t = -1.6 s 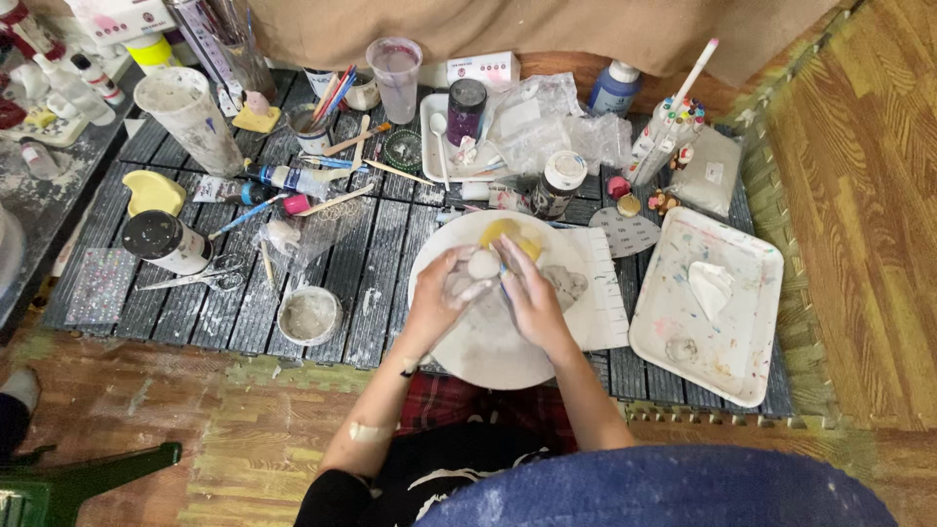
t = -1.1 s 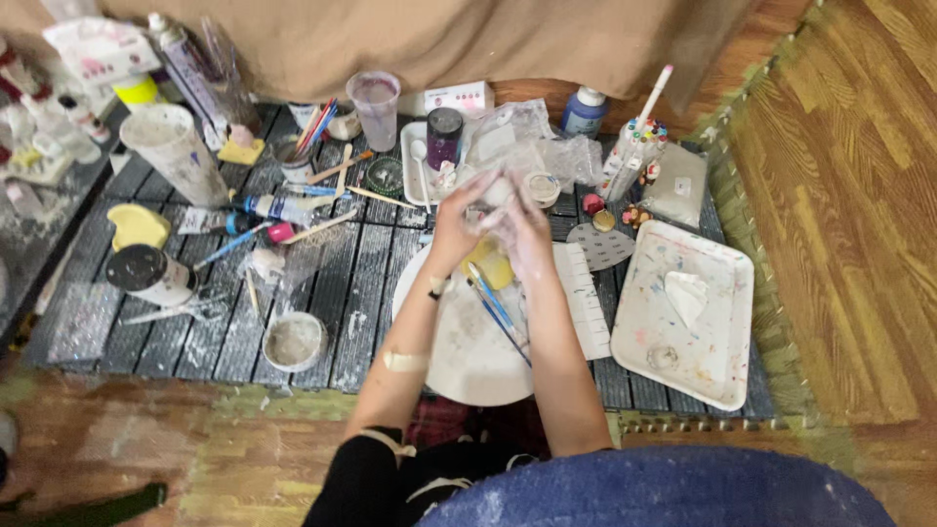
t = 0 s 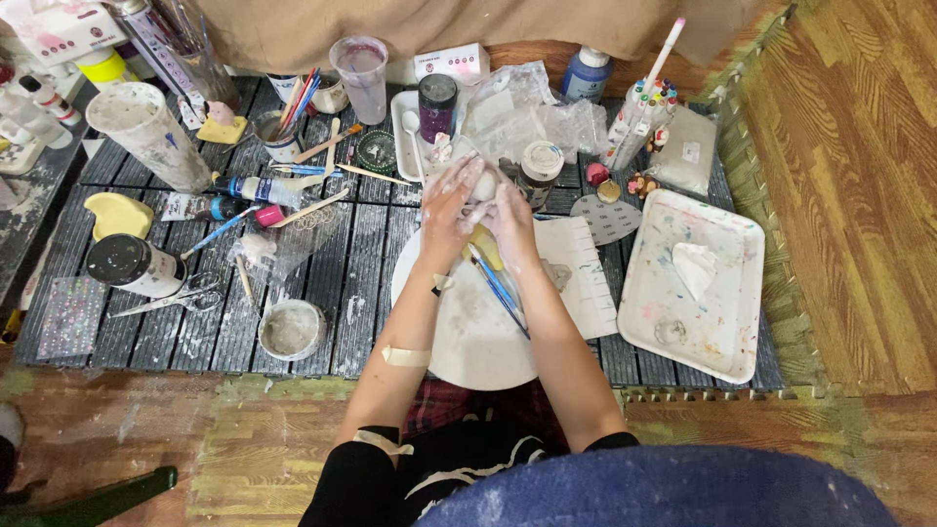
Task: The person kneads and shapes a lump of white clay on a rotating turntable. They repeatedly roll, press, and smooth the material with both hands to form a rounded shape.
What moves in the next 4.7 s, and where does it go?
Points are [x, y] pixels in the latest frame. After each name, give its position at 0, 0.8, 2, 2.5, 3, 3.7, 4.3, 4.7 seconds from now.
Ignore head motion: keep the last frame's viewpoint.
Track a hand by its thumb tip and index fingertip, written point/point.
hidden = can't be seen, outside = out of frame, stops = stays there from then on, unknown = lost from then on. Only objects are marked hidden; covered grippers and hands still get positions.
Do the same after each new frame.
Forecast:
right hand: [504, 184]/[487, 165] [512, 181]/[498, 172] [507, 185]/[502, 176] [510, 183]/[498, 172] [522, 177]/[498, 175] [512, 180]/[504, 169] [493, 188]/[510, 171] [486, 192]/[493, 170]

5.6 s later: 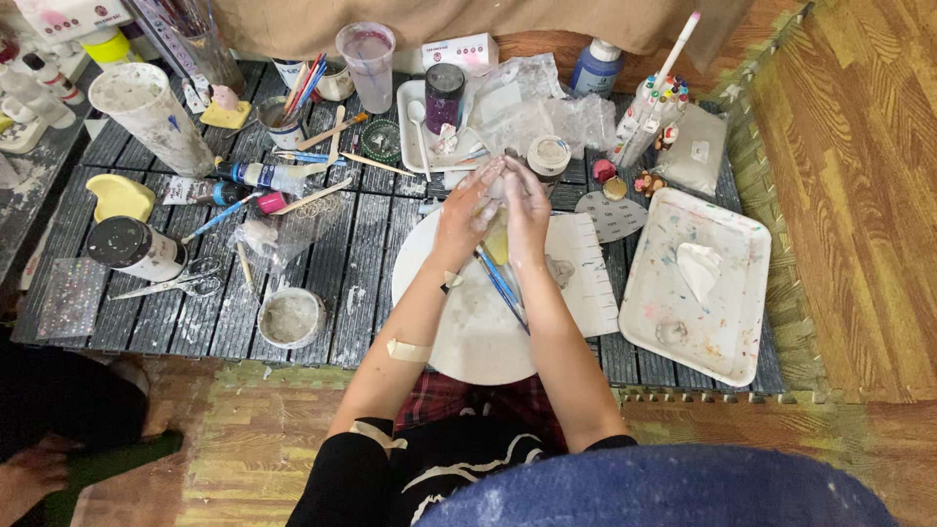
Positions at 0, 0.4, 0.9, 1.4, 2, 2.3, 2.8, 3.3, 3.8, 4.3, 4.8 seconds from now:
right hand: [512, 179]/[510, 162] [518, 177]/[501, 163] [515, 178]/[505, 177] [494, 185]/[510, 166] [508, 178]/[508, 164] [518, 174]/[506, 166] [497, 186]/[501, 165] [498, 181]/[502, 163] [495, 185]/[505, 158] [508, 178]/[510, 159] [513, 174]/[502, 155]

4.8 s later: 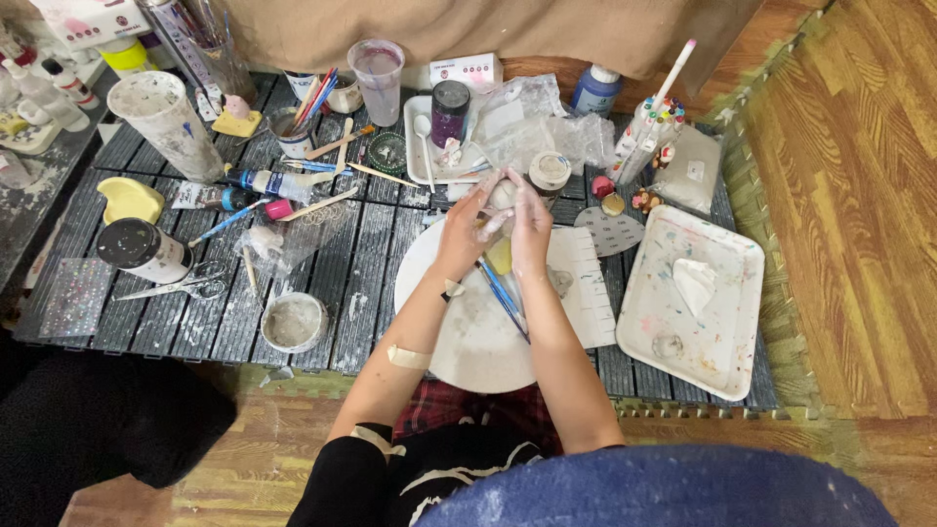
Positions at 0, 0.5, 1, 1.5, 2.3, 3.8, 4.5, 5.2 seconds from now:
right hand: [520, 189]/[510, 171] [514, 193]/[514, 182] [509, 198]/[512, 177] [522, 192]/[515, 173] [518, 189]/[508, 170] [525, 188]/[506, 186] [495, 197]/[499, 174] [523, 191]/[500, 191]

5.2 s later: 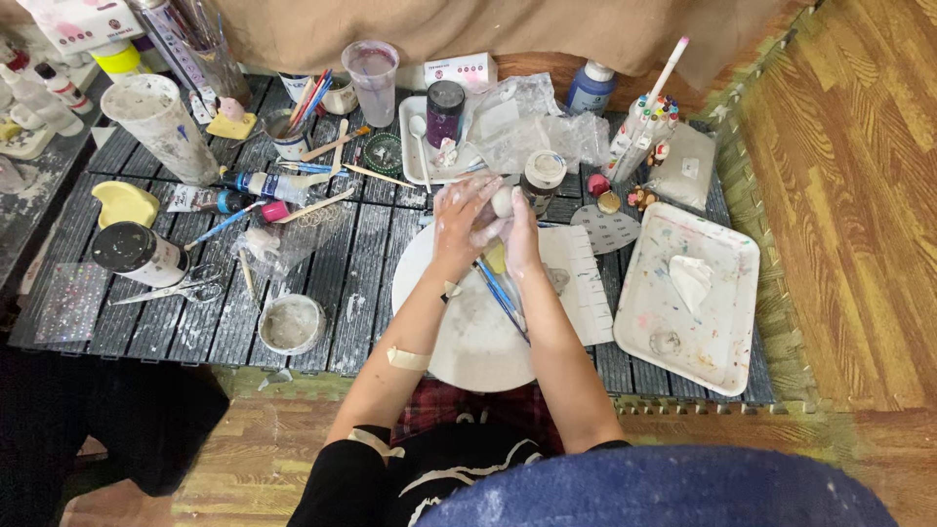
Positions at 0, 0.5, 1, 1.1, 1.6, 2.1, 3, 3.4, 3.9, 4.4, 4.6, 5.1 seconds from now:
rounded lump of white clay: [499, 205] [498, 199] [485, 199] [484, 199] [486, 199] [484, 199] [482, 195] [485, 196] [482, 196] [497, 202] [491, 196] [487, 198]
left hand: [503, 223]/[496, 182] [505, 223]/[491, 179] [492, 213]/[480, 181] [488, 213]/[479, 181] [484, 215]/[480, 182] [495, 212]/[483, 175] [494, 211]/[483, 174] [496, 213]/[485, 176] [495, 211]/[483, 173] [505, 217]/[498, 180] [501, 213]/[492, 175] [499, 209]/[489, 173]
right hand: [518, 190]/[494, 190] [515, 190]/[498, 184] [493, 198]/[489, 175] [486, 204]/[487, 176] [478, 210]/[487, 181] [495, 204]/[493, 171] [494, 200]/[492, 178] [509, 192]/[493, 177] [507, 195]/[488, 179] [525, 188]/[497, 186] [510, 189]/[496, 177] [500, 196]/[490, 178]

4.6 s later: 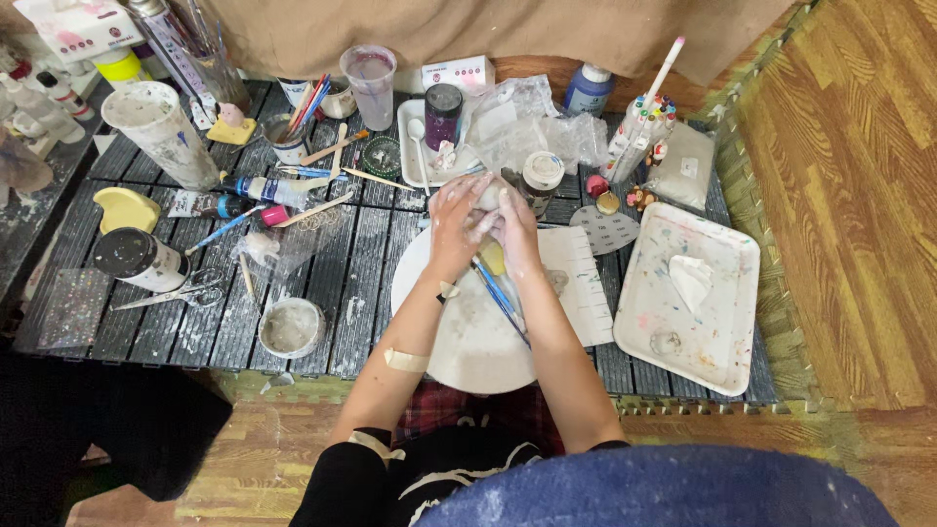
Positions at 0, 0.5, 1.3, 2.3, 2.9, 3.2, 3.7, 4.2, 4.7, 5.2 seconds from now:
left hand: [499, 216]/[489, 178] [496, 212]/[486, 176] [496, 218]/[486, 184] [497, 226]/[490, 185] [498, 223]/[486, 184] [499, 217]/[482, 181] [495, 219]/[484, 180] [493, 219]/[469, 171] [491, 221]/[485, 181] [489, 222]/[479, 175]
right hand: [507, 191]/[494, 180] [498, 199]/[488, 181] [491, 203]/[482, 188] [487, 202]/[477, 193] [495, 199]/[479, 194] [512, 196]/[480, 197] [484, 203]/[492, 179] stops

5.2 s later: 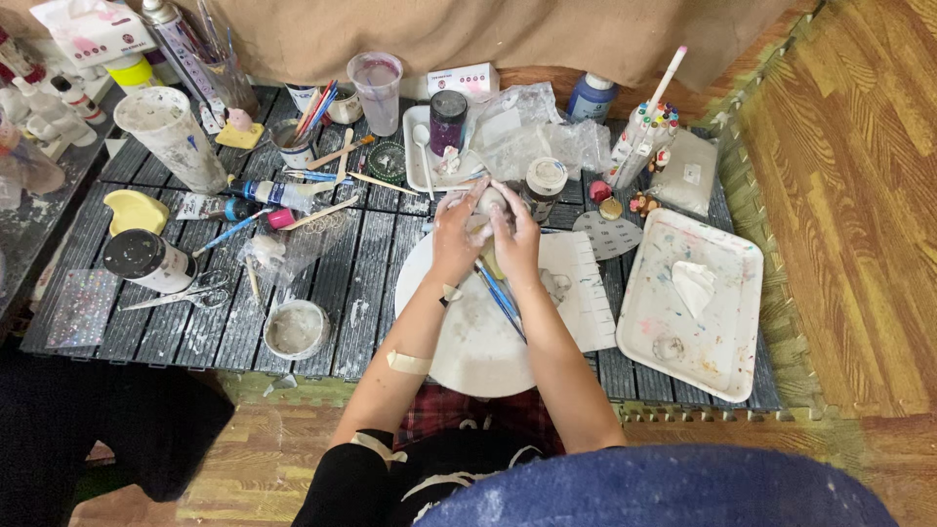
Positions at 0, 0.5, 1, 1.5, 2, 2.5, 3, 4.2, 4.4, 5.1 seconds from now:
right hand: [492, 208]/[496, 185] [490, 212]/[498, 186] [493, 211]/[498, 194] [484, 214]/[496, 189] [487, 212]/[499, 188] [488, 210]/[498, 185] [508, 204]/[504, 185] [523, 198]/[502, 179] [522, 199]/[500, 184] [506, 204]/[501, 180]

